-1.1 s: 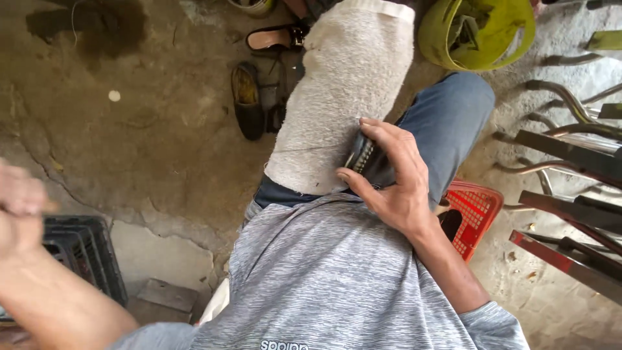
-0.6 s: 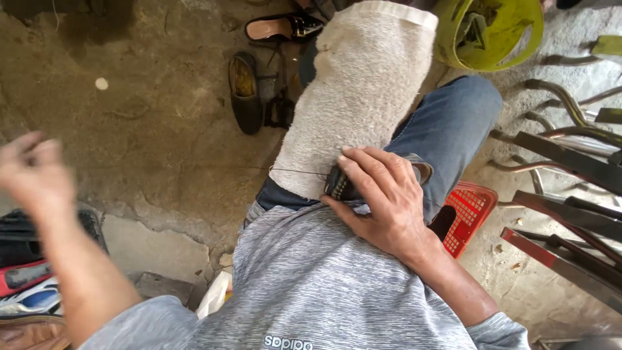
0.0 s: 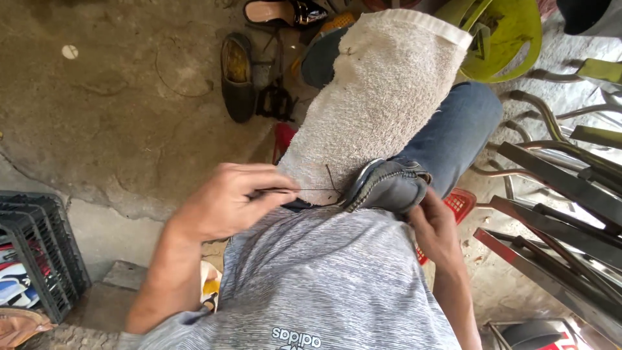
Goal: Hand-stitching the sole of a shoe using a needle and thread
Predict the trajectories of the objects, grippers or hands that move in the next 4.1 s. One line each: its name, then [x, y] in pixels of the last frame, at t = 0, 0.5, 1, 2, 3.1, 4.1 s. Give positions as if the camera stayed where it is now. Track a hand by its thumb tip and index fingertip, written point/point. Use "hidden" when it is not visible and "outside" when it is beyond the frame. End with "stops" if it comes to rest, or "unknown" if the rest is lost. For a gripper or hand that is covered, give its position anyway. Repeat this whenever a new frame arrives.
black leather shoe: [387, 187] [388, 187] [388, 187] [388, 187] [512, 257] [494, 243]
stitching awl with metal needle: [269, 192] [291, 192] [313, 192] [324, 197] [473, 281] [434, 261]
black stitching thread: [326, 183] [320, 191] [295, 152] [305, 152] [439, 219] [436, 209]
left hand: [290, 192]/[300, 195] [302, 174]/[304, 197] [328, 191]/[336, 192] [340, 189]/[340, 197] [497, 295]/[491, 289] [463, 274]/[463, 253]
right hand: [413, 202]/[408, 187] [426, 196]/[430, 202] [448, 203]/[439, 204] [403, 190]/[411, 203] [464, 295]/[503, 258] [458, 271]/[490, 249]

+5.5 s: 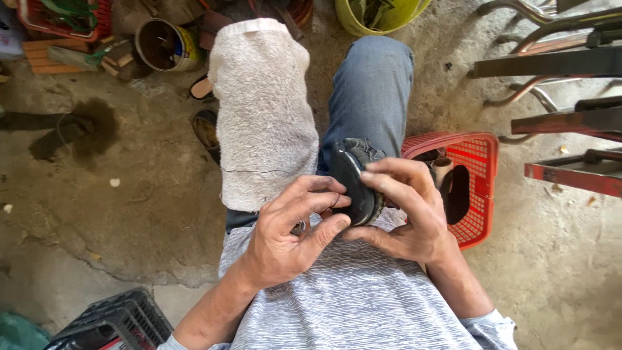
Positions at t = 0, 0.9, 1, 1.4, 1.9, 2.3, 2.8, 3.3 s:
black leather shoe: [356, 181] [331, 183] [334, 182] [365, 176] [367, 174] [364, 175] stops
stitching awl with metal needle: [303, 225] [279, 214] [257, 215] [302, 205] [355, 194] [354, 201] [349, 200] [343, 201]
black stitching thread: [267, 172] [239, 193] [248, 188] [230, 161] [278, 164] [276, 164] stops
left hand: [342, 219]/[343, 203] [282, 233]/[282, 224] [261, 220]/[266, 208] [271, 194]/[280, 176] [336, 215]/[345, 192] [332, 217]/[344, 197] [328, 215]/[340, 198] [320, 216]/[332, 201]
right hand: [348, 237]/[374, 174] [317, 226]/[319, 186] [325, 225]/[329, 172] [379, 223]/[389, 159] [380, 224]/[389, 159] [373, 224]/[384, 161] [368, 226]/[381, 162] [368, 223]/[381, 159]

